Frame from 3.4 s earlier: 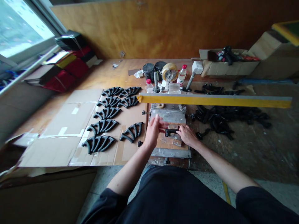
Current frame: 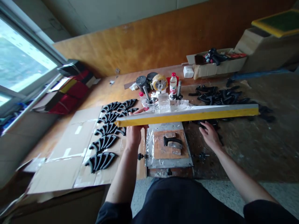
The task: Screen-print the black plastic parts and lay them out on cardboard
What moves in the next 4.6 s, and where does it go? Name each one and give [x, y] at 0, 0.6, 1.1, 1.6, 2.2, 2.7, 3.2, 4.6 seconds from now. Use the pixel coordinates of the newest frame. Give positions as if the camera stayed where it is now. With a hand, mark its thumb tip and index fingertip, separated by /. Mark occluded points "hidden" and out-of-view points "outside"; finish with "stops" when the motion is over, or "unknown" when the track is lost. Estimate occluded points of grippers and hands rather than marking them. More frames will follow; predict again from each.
hinged screen-printing frame: [182, 114] [174, 141] [172, 140] [173, 141] [178, 136] [184, 111] [184, 111] [174, 141]
ink squeegee: [164, 102] [164, 125] [159, 140] [157, 150] [152, 113] [152, 113] [152, 113] [157, 149]
black plastic handle: [172, 141] hidden hidden hidden hidden [164, 143] hidden [136, 143]
left hand: [132, 115]/[142, 112] [154, 144]/[151, 137] [154, 144]/[152, 139] [154, 144]/[152, 139] [137, 130]/[147, 129] [164, 144]/[170, 146] unknown
right hand: [202, 127]/[202, 123] [166, 129]/[164, 124] [168, 140]/[167, 140] [172, 145]/[168, 146] [189, 104]/[188, 102] [167, 146]/[167, 149] [215, 134]/[208, 131] [172, 144]/[168, 145]

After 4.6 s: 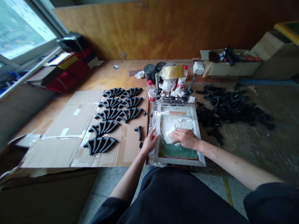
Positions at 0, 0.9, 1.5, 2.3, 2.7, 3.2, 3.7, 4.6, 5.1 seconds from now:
hinged screen-printing frame: [178, 134] [192, 125] [212, 104] [212, 104] [188, 135] [179, 134] [179, 134] [216, 106] [216, 106]
ink squeegee: [173, 138] [180, 96] [180, 96] [180, 96] [180, 96] [173, 129] [175, 143] [177, 92] [177, 92]
black plastic handle: hidden hidden [160, 131] [136, 135] stops
black plastic handle: [216, 135] [216, 135] [216, 135] [173, 134] hidden hidden hidden [175, 132] [125, 140]
left hand: [159, 135]/[157, 129] [147, 112]/[156, 114] [161, 132]/[163, 137] [144, 113]/[146, 117] [150, 123]/[158, 124] [158, 136]/[156, 131] [158, 136]/[156, 132] [169, 127]/[171, 132] [129, 137]/[134, 143]
right hand: [177, 137]/[173, 138] [203, 101]/[200, 102] [179, 136]/[179, 138] [175, 135]/[170, 133] unknown

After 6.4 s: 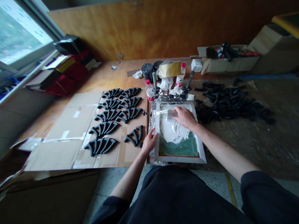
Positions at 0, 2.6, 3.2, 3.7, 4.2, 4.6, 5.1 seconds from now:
hinged screen-printing frame: [178, 132] [199, 101] [199, 101] [212, 101] [179, 133] stops
ink squeegee: [172, 114] [174, 90] [174, 90] [174, 90] [174, 90] [173, 139] [173, 134]

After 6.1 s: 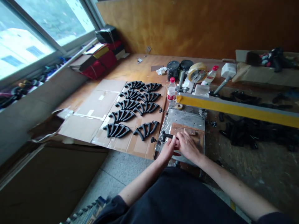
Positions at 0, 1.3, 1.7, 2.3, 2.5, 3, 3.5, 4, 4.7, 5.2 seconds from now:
hinged screen-printing frame: [234, 109] [234, 109] [234, 109] [234, 109] [234, 109] [234, 109] [234, 109] [234, 109] [232, 126] [194, 140]
ink squeegee: [201, 91] [201, 91] [201, 91] [201, 91] [201, 91] [201, 91] [201, 91] [201, 91] [201, 91] [192, 120]
black plastic handle: [155, 126] [154, 119] hidden hidden hidden hidden hidden [155, 118] stops
black plastic handle: [149, 128] [149, 118] hidden hidden hidden hidden hidden [149, 119] stops
black plastic handle: [145, 130] [144, 120] hidden hidden hidden hidden hidden [145, 119] stops
black plastic handle: [139, 133] [140, 120] hidden hidden hidden hidden hidden [140, 121] stops
black plastic handle: [169, 136] [137, 121] hidden hidden hidden hidden hidden [137, 125] stops
pile of black plastic parts: [255, 123] [255, 123] [255, 123] [251, 123] [260, 120] [259, 131] [272, 145] [290, 150] stops
left hand: [175, 136]/[178, 142] [140, 128]/[141, 126] unknown
right hand: [176, 138]/[177, 139] [157, 119]/[157, 116] [258, 124]/[253, 123] outside [284, 117]/[280, 117] [255, 131]/[253, 127] [266, 146]/[264, 142] [190, 138]/[186, 136] [202, 139]/[199, 137] [190, 123]/[190, 119]

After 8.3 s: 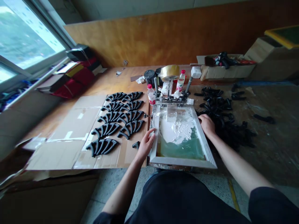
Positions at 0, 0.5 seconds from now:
right hand: [196, 120]/[194, 122] [173, 120]/[172, 114]

